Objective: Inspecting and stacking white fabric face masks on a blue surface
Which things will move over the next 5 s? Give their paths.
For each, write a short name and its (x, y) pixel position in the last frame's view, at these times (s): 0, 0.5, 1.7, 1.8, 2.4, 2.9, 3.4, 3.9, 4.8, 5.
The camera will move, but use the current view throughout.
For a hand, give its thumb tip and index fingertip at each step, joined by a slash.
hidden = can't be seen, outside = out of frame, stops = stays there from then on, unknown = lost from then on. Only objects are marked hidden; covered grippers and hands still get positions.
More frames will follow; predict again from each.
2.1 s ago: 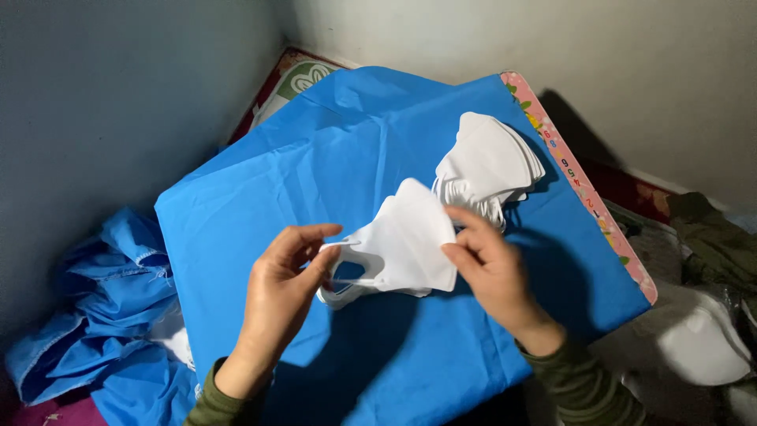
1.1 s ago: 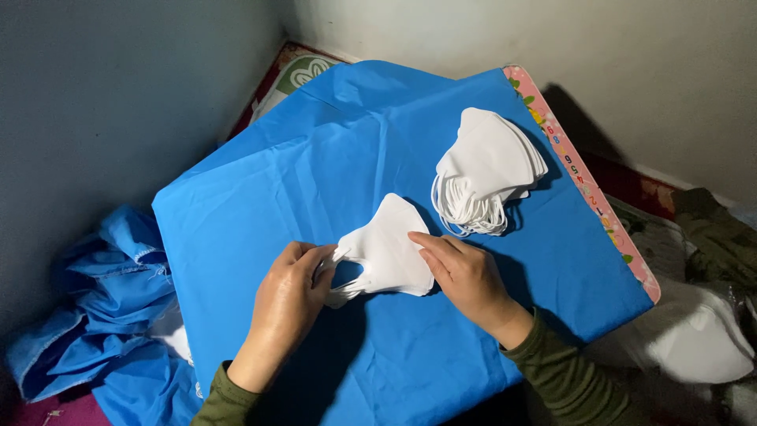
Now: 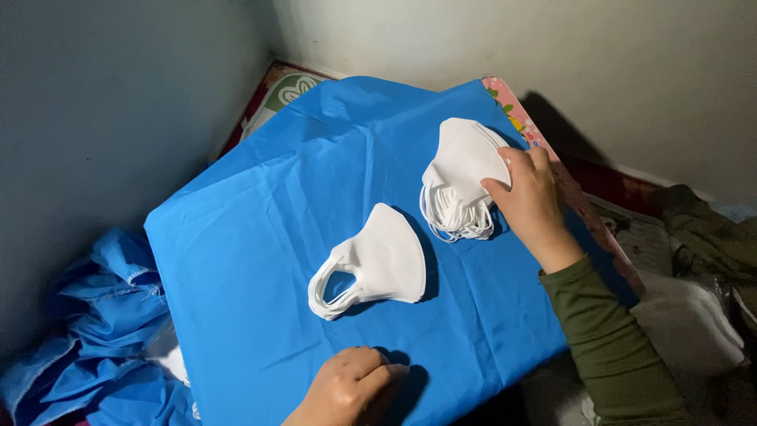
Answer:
white fabric face mask: (468, 159) (466, 159) (381, 250) (380, 253) (377, 253) (382, 255) (382, 255) (382, 255) hidden hidden
white fabric face mask: hidden hidden (467, 161) (467, 161) (467, 161) (467, 161) (467, 161) (465, 158) (405, 240) (391, 252)
left hand: (399, 374)/(402, 369) (394, 377)/(400, 370) (323, 267)/(324, 247) (321, 268)/(326, 250) (318, 276)/(322, 258) (342, 308)/(328, 271) (399, 382)/(410, 363) (397, 377)/(410, 359) (348, 269)/(340, 232) (324, 266)/(321, 244)
right hand: (487, 184)/(501, 151) (489, 184)/(501, 176) (418, 277)/(413, 239) (416, 278)/(409, 241) (413, 277)/(405, 245) (462, 223)/(464, 195) (485, 178)/(501, 150) (486, 176)/(500, 151) (454, 256)/(448, 236) (436, 269)/(437, 221)

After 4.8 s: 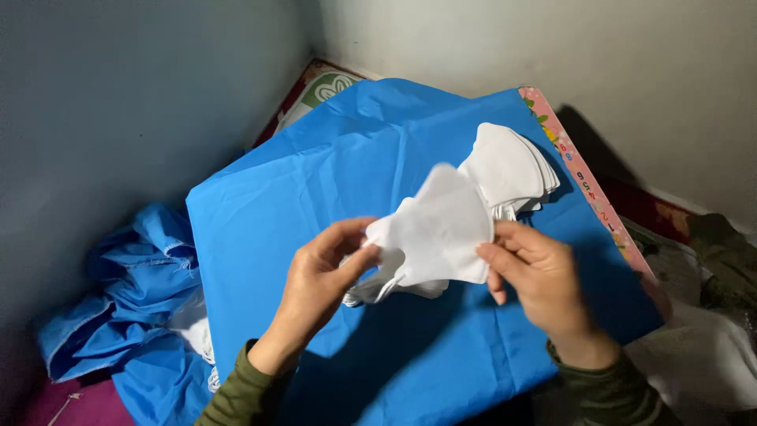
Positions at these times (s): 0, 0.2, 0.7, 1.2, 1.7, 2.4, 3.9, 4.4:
white fabric face mask: (438, 230) (421, 241) (406, 247) stops
white fabric face mask: (504, 163) (504, 163) (504, 163) (504, 163) (504, 163) (499, 161) (509, 166) (491, 215)
left hand: (380, 252)/(375, 216) (356, 247)/(355, 226) (352, 265)/(354, 245) (345, 274)/(348, 254) (405, 351)/(414, 326) (417, 355)/(429, 345) (416, 357)/(429, 348) (390, 294)/(366, 229)
right hand: (484, 250)/(478, 230) (463, 262)/(468, 215) (442, 266)/(431, 241) (439, 266)/(426, 242) (528, 199)/(533, 174) (518, 186)/(536, 155) (553, 174)/(541, 178) (539, 226)/(548, 222)

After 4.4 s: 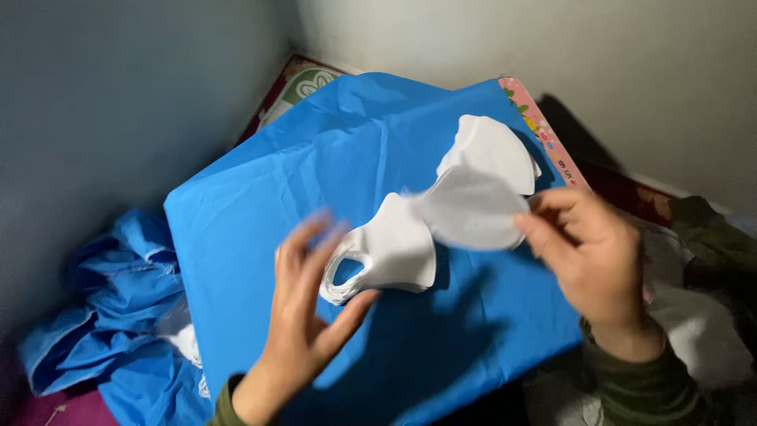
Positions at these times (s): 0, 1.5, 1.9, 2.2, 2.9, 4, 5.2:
white fabric face mask: (471, 209) (386, 246) (392, 243) (392, 243) (392, 243) hidden hidden
white fabric face mask: (491, 149) (491, 149) (491, 149) (491, 149) (481, 175) (389, 243) (396, 244)
left hand: (373, 293)/(345, 228) (332, 266)/(331, 250) (344, 287)/(323, 249) (404, 348)/(410, 335) (357, 292)/(363, 279) (337, 267)/(332, 244) (408, 364)/(416, 348)
right hand: (519, 218)/(528, 214) (426, 252)/(411, 237) (454, 234)/(453, 212) (512, 177)/(531, 149) (526, 188)/(532, 188) (427, 248)/(412, 231) (515, 170)/(515, 149)

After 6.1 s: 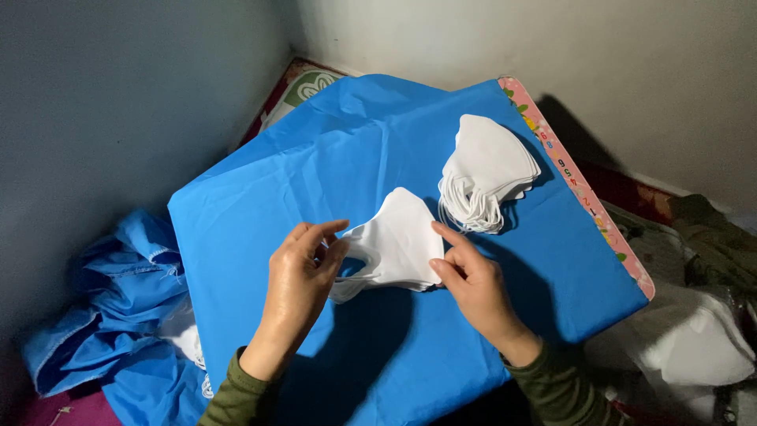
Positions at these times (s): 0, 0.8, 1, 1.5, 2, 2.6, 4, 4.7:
stack of white face masks: (394, 252) (399, 247) (398, 245) (398, 243) (405, 251) (423, 260) (420, 255) (422, 262)
left hand: (342, 242)/(343, 224) (398, 237)/(367, 208) (400, 239)/(367, 216) (387, 232)/(379, 226) (402, 260)/(378, 231) (414, 272)/(413, 238) (414, 259)/(419, 240) (418, 267)/(421, 242)
right hand: (435, 261)/(436, 224) (424, 255)/(434, 223) (424, 254)/(433, 220) (429, 250)/(436, 215) (427, 281)/(435, 220) (426, 291)/(453, 218) (439, 275)/(444, 205) (424, 273)/(433, 217)

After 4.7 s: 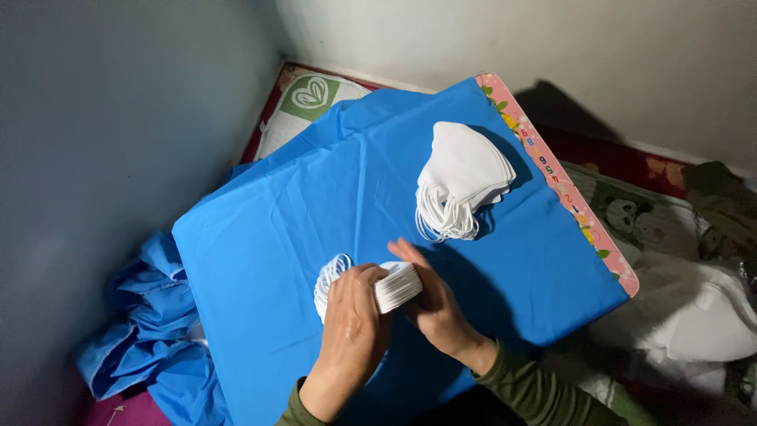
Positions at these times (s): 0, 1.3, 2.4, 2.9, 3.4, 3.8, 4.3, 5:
clear plastic bag: hidden hidden hidden hidden (689, 368) (388, 292) (315, 236) (320, 232)
left hand: (385, 293)/(384, 273) (378, 307)/(376, 278) (323, 326)/(317, 296) (301, 314)/(304, 297) (304, 322)/(310, 306) (328, 292)/(313, 228) (270, 248)/(253, 216) (326, 266)/(296, 226)
right hand: (394, 295)/(401, 242) (408, 301)/(397, 280) (671, 356)/(683, 335) unknown

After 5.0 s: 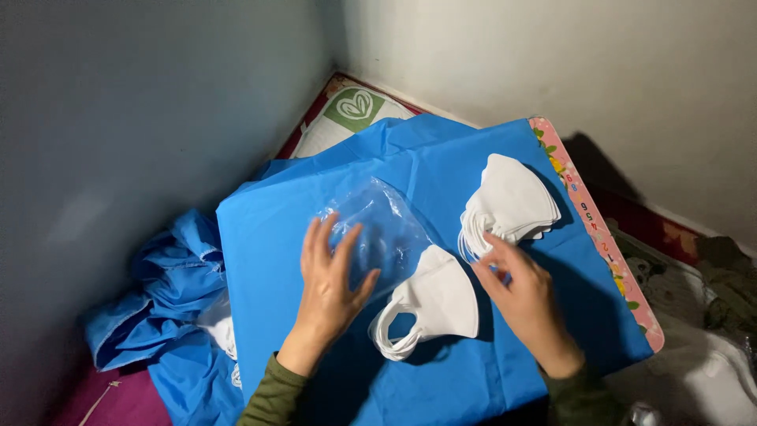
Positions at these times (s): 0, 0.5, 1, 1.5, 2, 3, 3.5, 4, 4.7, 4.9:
stack of white face masks: (434, 301) (432, 300) (414, 316) (405, 299) (402, 289) (393, 278) (397, 257) (391, 229) (370, 227) (367, 228)
clear plastic bag: (376, 237) (373, 207) (391, 217) (391, 215) (394, 218) (389, 221) (382, 217) (380, 211) (370, 226) (365, 228)
left hand: (374, 271)/(358, 227) (350, 229)/(363, 206) (380, 249)/(387, 238) (380, 255)/(388, 244) (381, 265)/(385, 244) (374, 259)/(362, 235) (358, 269)/(352, 250) (364, 275)/(350, 242) (375, 301)/(336, 254) (360, 302)/(318, 253)
right hand: (472, 268)/(483, 235) (451, 303)/(465, 260) (435, 308)/(430, 274) (421, 280)/(411, 264) (419, 273)/(410, 255) (408, 287)/(390, 266) (408, 267)/(379, 247) (385, 245)/(359, 221) (375, 257)/(345, 229) (378, 262)/(349, 231)

